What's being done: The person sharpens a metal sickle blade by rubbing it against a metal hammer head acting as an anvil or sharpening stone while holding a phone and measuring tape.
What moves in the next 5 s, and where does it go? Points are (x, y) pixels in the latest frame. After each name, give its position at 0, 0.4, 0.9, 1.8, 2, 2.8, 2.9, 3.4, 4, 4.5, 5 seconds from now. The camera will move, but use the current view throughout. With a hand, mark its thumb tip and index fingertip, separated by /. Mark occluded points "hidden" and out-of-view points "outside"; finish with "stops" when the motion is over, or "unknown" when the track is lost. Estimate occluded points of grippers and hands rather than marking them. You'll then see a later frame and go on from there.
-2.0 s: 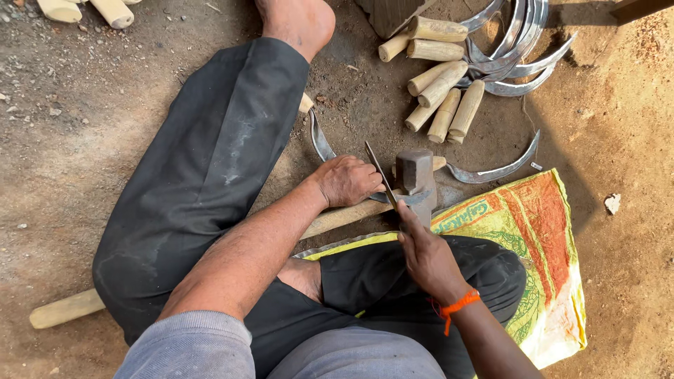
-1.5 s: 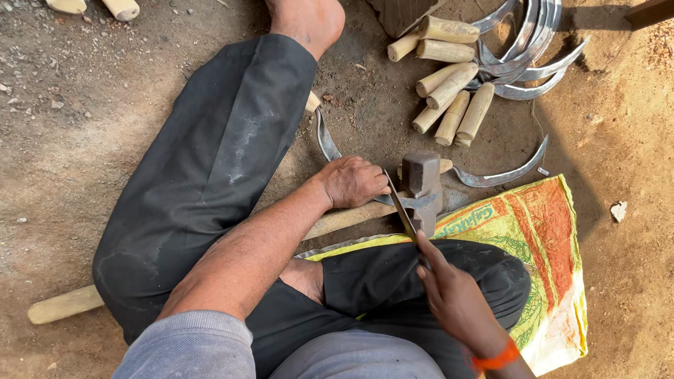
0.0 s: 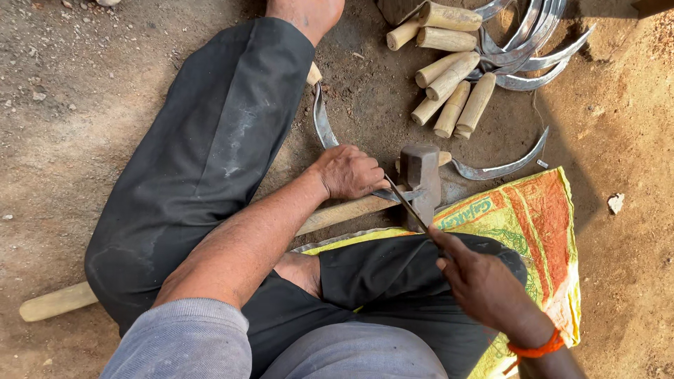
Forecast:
flat metal file with dark handle: (415, 216) (420, 224) (371, 229) (472, 251) (493, 242) (413, 199) (389, 171) (392, 165) (414, 206) (396, 177) (386, 164)
left hand: (383, 186)/(366, 179) (382, 188)/(367, 180) outside (387, 331)/(365, 310) (359, 289)/(342, 270) (383, 173)/(364, 167) stops
right hand: (440, 266)/(435, 228) (431, 276)/(439, 238) (386, 278)/(401, 238) (467, 317)/(488, 258) (495, 326)/(517, 267) (438, 248)/(430, 207) (416, 219)/(410, 185) (410, 210)/(409, 174) (442, 259)/(437, 216) (412, 224)/(410, 189) (404, 214)/(404, 180)

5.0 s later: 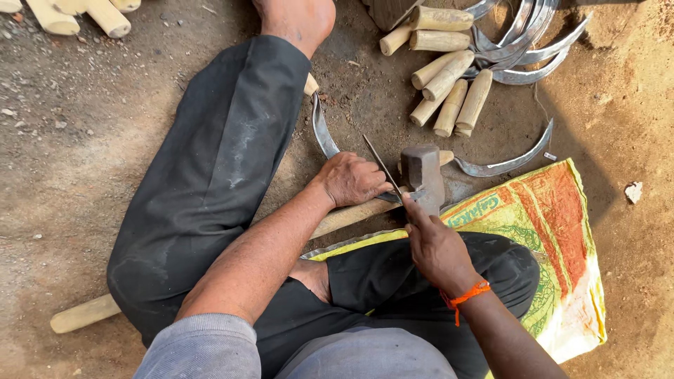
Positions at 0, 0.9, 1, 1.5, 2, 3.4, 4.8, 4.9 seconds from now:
flat metal file with dark handle: (392, 182) (396, 188) (415, 221) (413, 218) (393, 191) (404, 209) (401, 210) (386, 179)
right hand: (411, 232)/(410, 198) (415, 243)/(415, 205) (430, 269)/(429, 228) (426, 263)/(425, 224) (412, 245)/(412, 208) (423, 264)/(421, 222) (414, 256)/(414, 217) (402, 233)/(402, 198)

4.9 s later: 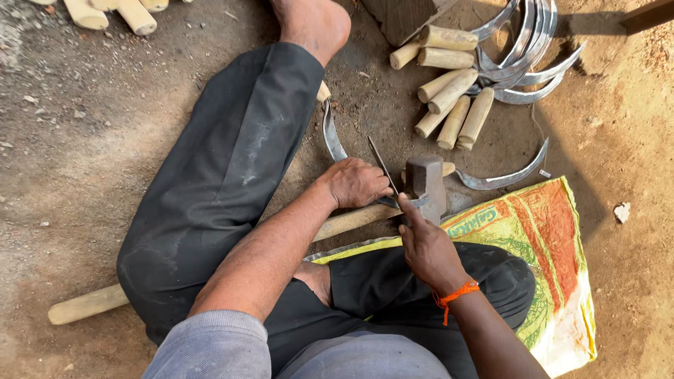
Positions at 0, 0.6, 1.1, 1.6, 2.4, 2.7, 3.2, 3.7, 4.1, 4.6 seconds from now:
flat metal file with dark handle: (391, 182) (407, 224) (411, 223) (393, 192) (397, 203) (411, 233) (430, 213) (412, 201) (411, 200) (431, 225)
left hand: (389, 192)/(376, 185) (386, 193)/(374, 187) (386, 191)/(374, 186) (387, 192)/(376, 185) (387, 194)/(376, 187) (389, 195)/(377, 190) (398, 189)/(385, 188) (402, 192)/(387, 188) stops
right hand: (405, 235)/(406, 201) (419, 269)/(420, 229) (419, 265)/(420, 226) (410, 246)/(410, 209) (408, 250)/(409, 212) (420, 279)/(423, 239) (453, 261)/(450, 222) (437, 251)/(433, 213) (434, 248)/(430, 211) (451, 274)/(444, 232)

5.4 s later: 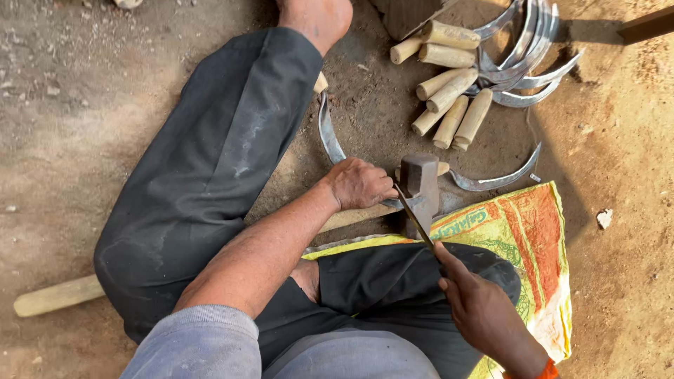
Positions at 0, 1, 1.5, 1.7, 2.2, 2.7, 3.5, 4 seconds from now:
flat metal file with dark handle: (420, 227) (395, 188) (399, 200) (409, 213) (392, 185) (410, 222) (390, 193) (409, 230)
right hand: (438, 276)/(433, 236) (411, 237)/(410, 204) (418, 251)/(416, 215) (421, 254)/(420, 221) (408, 234)/(408, 202) (431, 273)/(431, 234) (404, 238)/(404, 206) (428, 284)/(428, 243)

